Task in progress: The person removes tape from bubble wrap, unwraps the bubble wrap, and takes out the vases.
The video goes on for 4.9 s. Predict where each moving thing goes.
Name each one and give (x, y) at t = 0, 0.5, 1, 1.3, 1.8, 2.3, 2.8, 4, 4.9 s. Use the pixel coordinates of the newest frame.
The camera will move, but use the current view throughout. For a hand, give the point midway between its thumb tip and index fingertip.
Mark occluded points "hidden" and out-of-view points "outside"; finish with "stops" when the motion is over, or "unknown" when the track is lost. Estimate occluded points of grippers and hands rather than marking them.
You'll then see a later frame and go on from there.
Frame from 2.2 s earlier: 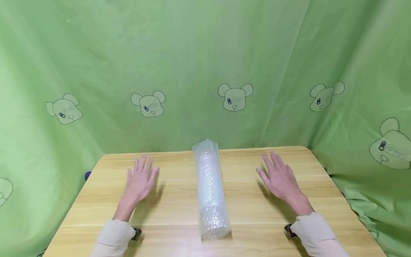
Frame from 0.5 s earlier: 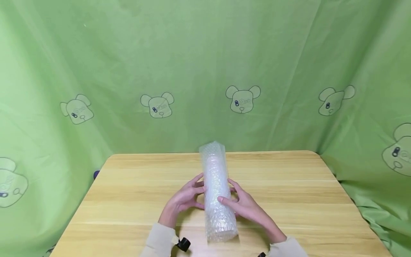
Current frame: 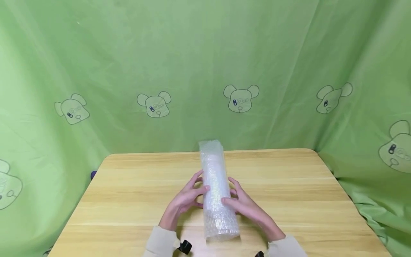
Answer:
right hand: (235, 186) (238, 186) (237, 183) (237, 184) (234, 185) (234, 182) (225, 173) (216, 176) (218, 176)

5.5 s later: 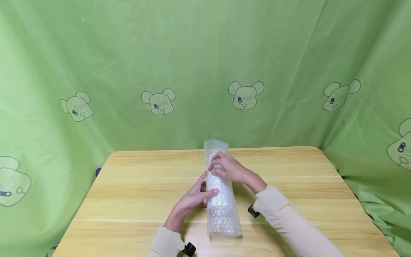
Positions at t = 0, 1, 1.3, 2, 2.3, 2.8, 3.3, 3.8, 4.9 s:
clear bubble wrap sheet: (220, 188) (220, 188) (220, 188) (220, 188) (220, 188) (220, 188) (223, 188) (229, 188) (230, 189)
right hand: (221, 171) (221, 173) (221, 173) (223, 172) (224, 172) (228, 168) (243, 172) (258, 177) (265, 186)

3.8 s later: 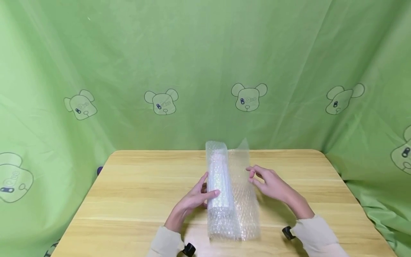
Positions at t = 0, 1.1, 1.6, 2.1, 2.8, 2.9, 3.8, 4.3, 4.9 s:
white ribbed vase: (220, 181) (220, 181) (220, 182) (220, 182) (219, 183) (218, 183) (209, 183) stops
left hand: (222, 180) (222, 180) (222, 180) (222, 180) (223, 179) (225, 180) (214, 182) stops
right hand: (260, 179) (267, 188) (259, 177) (252, 185) (249, 195) stops

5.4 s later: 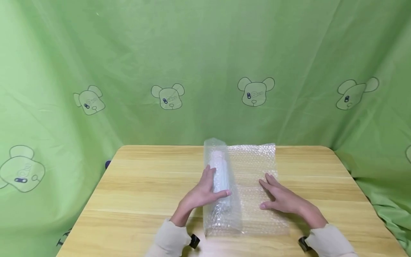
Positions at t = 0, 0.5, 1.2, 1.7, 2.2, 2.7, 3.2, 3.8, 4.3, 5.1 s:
clear bubble wrap sheet: (240, 187) (241, 187) (232, 187) (229, 187) (225, 187) stops
left hand: (232, 178) (229, 179) (195, 183) (168, 168) (201, 162) (217, 157) (209, 171) (207, 183) (207, 183) (229, 166)

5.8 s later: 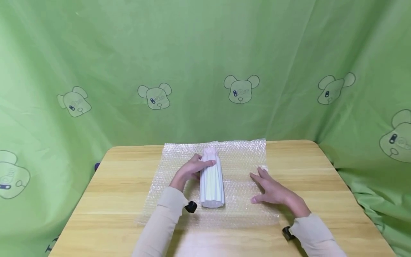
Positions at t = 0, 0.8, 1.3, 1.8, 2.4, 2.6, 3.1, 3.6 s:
clear bubble wrap sheet: (214, 181) (214, 182) (215, 186) (215, 190) (215, 194) stops
white ribbed vase: (211, 178) (212, 172) (209, 150) (205, 137) (206, 127) (207, 128) (211, 131) (210, 132)
left hand: (220, 162) (220, 152) (215, 135) (212, 126) (215, 117) (216, 119) (220, 122) (219, 123)

